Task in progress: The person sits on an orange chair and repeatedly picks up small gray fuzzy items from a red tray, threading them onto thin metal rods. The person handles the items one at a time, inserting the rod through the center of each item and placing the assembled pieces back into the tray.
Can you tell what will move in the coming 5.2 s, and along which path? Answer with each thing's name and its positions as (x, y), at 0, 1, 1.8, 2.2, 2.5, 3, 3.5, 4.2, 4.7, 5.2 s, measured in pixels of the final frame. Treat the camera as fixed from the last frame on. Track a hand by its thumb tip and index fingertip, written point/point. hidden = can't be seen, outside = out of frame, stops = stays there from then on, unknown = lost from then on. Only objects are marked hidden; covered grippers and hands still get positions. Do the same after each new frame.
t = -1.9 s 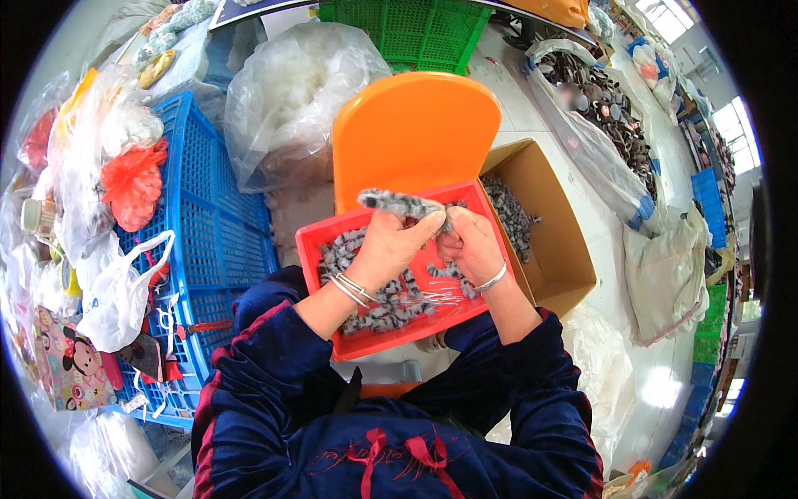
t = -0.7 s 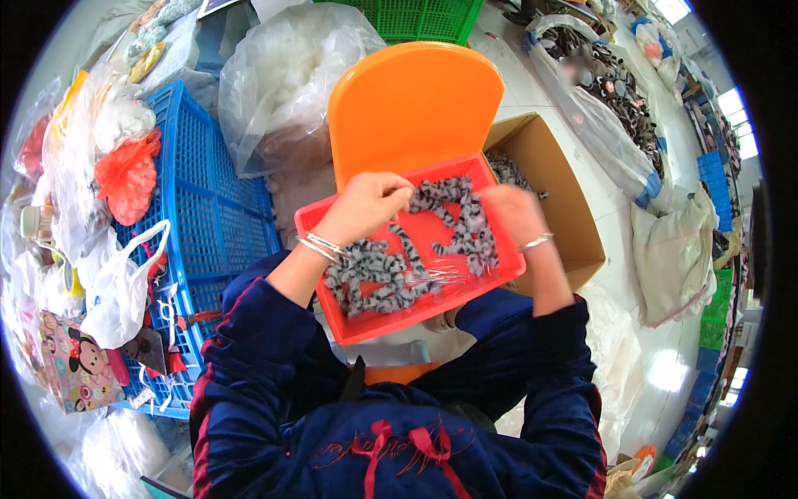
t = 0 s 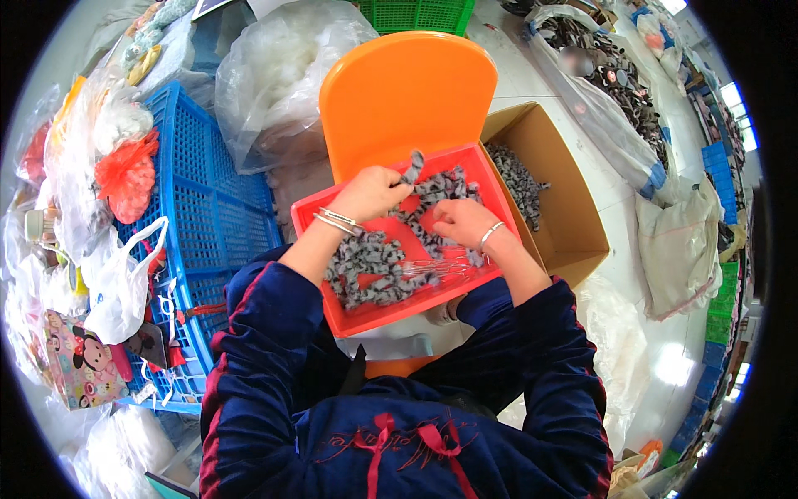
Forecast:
gray striped fuzzy tail: (410, 172) (352, 163) (386, 184) (382, 218) (373, 253) (378, 262) (369, 208) (386, 217) (368, 234) (368, 225)
thin metal rod: hidden hidden (450, 186) (428, 217) (434, 237) (431, 269) hidden hidden (436, 240) (438, 238)
left hand: (409, 190)/(397, 199) (379, 180)/(388, 172) (409, 205)/(412, 206) (412, 243)/(411, 249) (401, 271)/(398, 279) (406, 289)/(403, 289) (403, 218)/(407, 235) (421, 241)/(422, 240) (411, 243)/(410, 228) (404, 243)/(402, 242)
right hand: (437, 228)/(438, 221) (438, 233)/(440, 237) (447, 188)/(447, 195) (450, 194)/(447, 202) (465, 200)/(463, 214) (461, 261)/(452, 245) (469, 249)/(465, 249) (441, 245)/(440, 250) (460, 245)/(461, 243) (461, 246)/(464, 241)

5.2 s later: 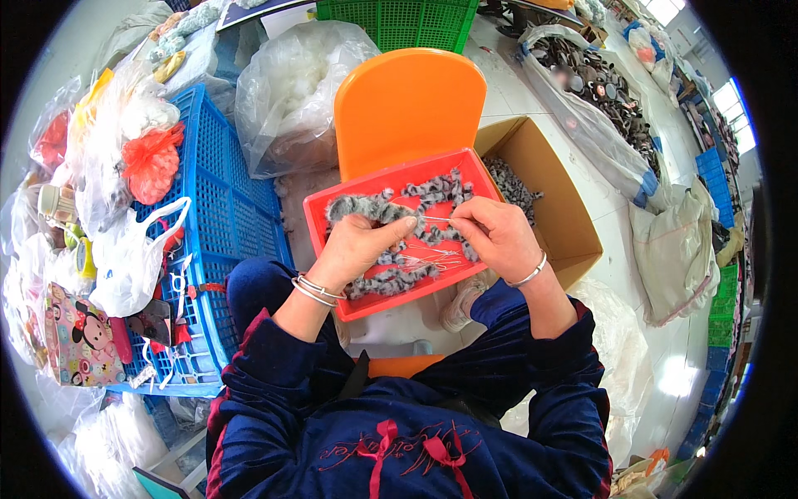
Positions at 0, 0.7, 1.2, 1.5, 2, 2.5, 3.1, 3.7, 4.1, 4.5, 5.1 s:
gray striped fuzzy tail: (375, 210) (382, 209) (380, 214) (380, 207) (376, 209) (372, 208) (395, 225) (377, 202) (379, 198) (375, 196) (383, 191)
left hand: (407, 225)/(405, 226) (418, 228)/(418, 230) (415, 220)/(416, 222) (418, 222)/(418, 224) (422, 222)/(424, 224) (417, 216)/(418, 221) (422, 220)/(423, 216) (413, 208)/(413, 236) (416, 208)/(422, 229) (411, 207)/(417, 221) (414, 208)/(416, 226)
right hand: (457, 224)/(459, 221) (433, 232)/(432, 234) (439, 228)/(438, 234) (443, 230)/(443, 237) (436, 230)/(437, 237) (437, 227)/(435, 240) (432, 215)/(440, 217) (436, 200)/(410, 203) (433, 201)/(414, 209) (437, 216)/(435, 219) (442, 220)/(443, 219)

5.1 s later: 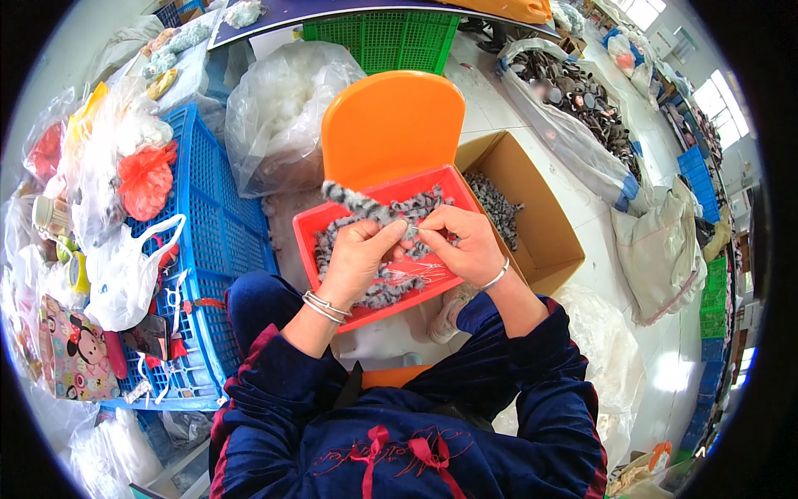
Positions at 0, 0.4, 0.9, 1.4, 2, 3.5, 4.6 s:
gray striped fuzzy tail: (369, 208) (368, 207) (379, 203) (379, 200) (382, 192) (367, 232) (369, 220)
right hand: (425, 234)/(426, 233) (423, 238)/(425, 235) (422, 235)/(425, 234) (421, 239)/(424, 236) (420, 239)/(424, 238) (426, 242)/(432, 255) (416, 248)/(424, 247)

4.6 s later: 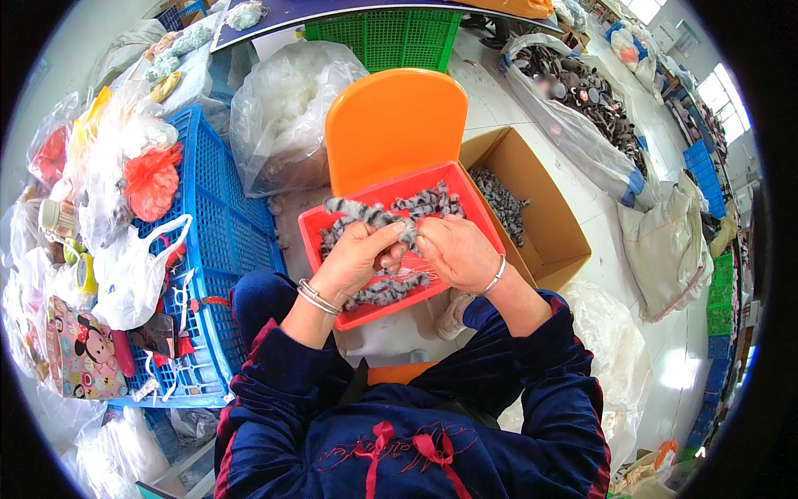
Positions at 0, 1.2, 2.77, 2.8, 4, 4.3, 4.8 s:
gray striped fuzzy tail: (373, 217) (371, 213) (382, 185) (381, 186) (367, 218) (375, 219) (388, 225)
left hand: (399, 223)/(400, 247) (399, 225)/(397, 252) (404, 230)/(400, 234) (404, 231)/(400, 235) (409, 222)/(412, 224) (400, 216)/(406, 218) (388, 214)/(397, 221)
right hand: (420, 244)/(428, 243) (418, 244)/(426, 246) (418, 233)/(419, 234) (418, 233)/(420, 234) (419, 226)/(412, 227) (423, 224)/(419, 228) (419, 228)/(412, 226)

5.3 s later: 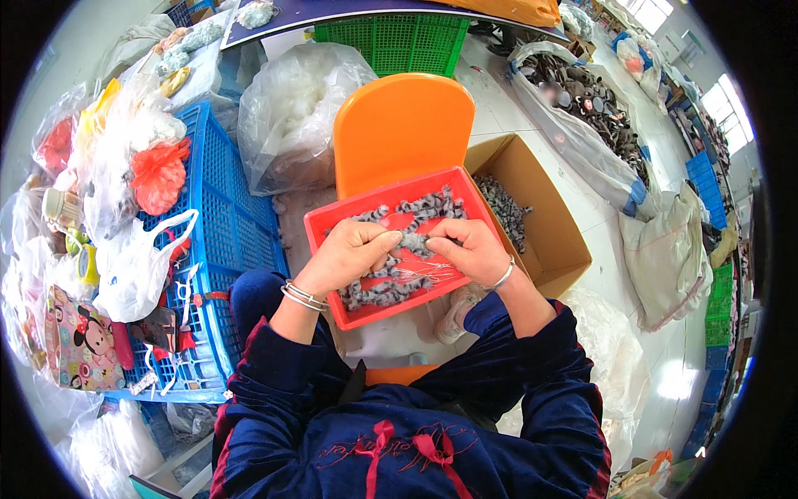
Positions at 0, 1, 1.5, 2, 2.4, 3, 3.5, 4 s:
gray striped fuzzy tail: (407, 241) (423, 239) (421, 231) (427, 231) (439, 216) hidden hidden hidden
left hand: (396, 235)/(392, 258) (390, 234)/(389, 257) (390, 228)/(386, 251) (396, 229)/(386, 246) (410, 209)/(405, 229) (400, 251)/(404, 244) (393, 223)/(394, 222) (402, 215)/(401, 223)
right hand: (431, 242)/(432, 246) (457, 228)/(459, 248) (460, 227)/(457, 228) (458, 226)/(457, 228) (473, 212)/(470, 206) (441, 272)/(444, 267) (450, 253)/(445, 251) (446, 231)/(446, 234)

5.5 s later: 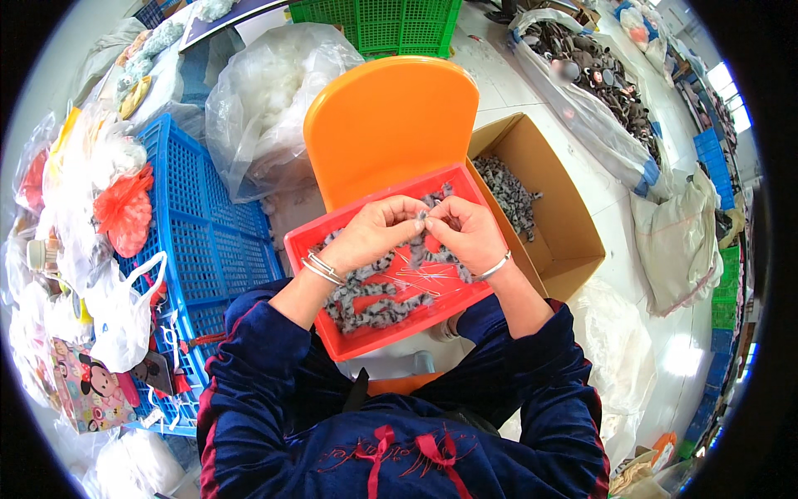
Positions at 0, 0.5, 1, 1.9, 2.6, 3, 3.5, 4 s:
gray striped fuzzy tail: (413, 221) (406, 219) (408, 221) (394, 238) (402, 237) (396, 188) (361, 198) (366, 207)
left hand: (421, 222)/(429, 218) (406, 219)/(411, 224) (407, 223)/(414, 224) (407, 245)/(411, 243) (402, 236)/(415, 222) (384, 200)/(391, 183) (401, 214)/(409, 207) (404, 224)/(409, 217)
right hand: (429, 223)/(430, 225) (438, 217)/(441, 218) (433, 226)/(435, 226) (426, 240)/(426, 241) (424, 236)/(427, 235) (433, 207)/(433, 219) (442, 211)/(442, 216) (435, 224)/(437, 225)

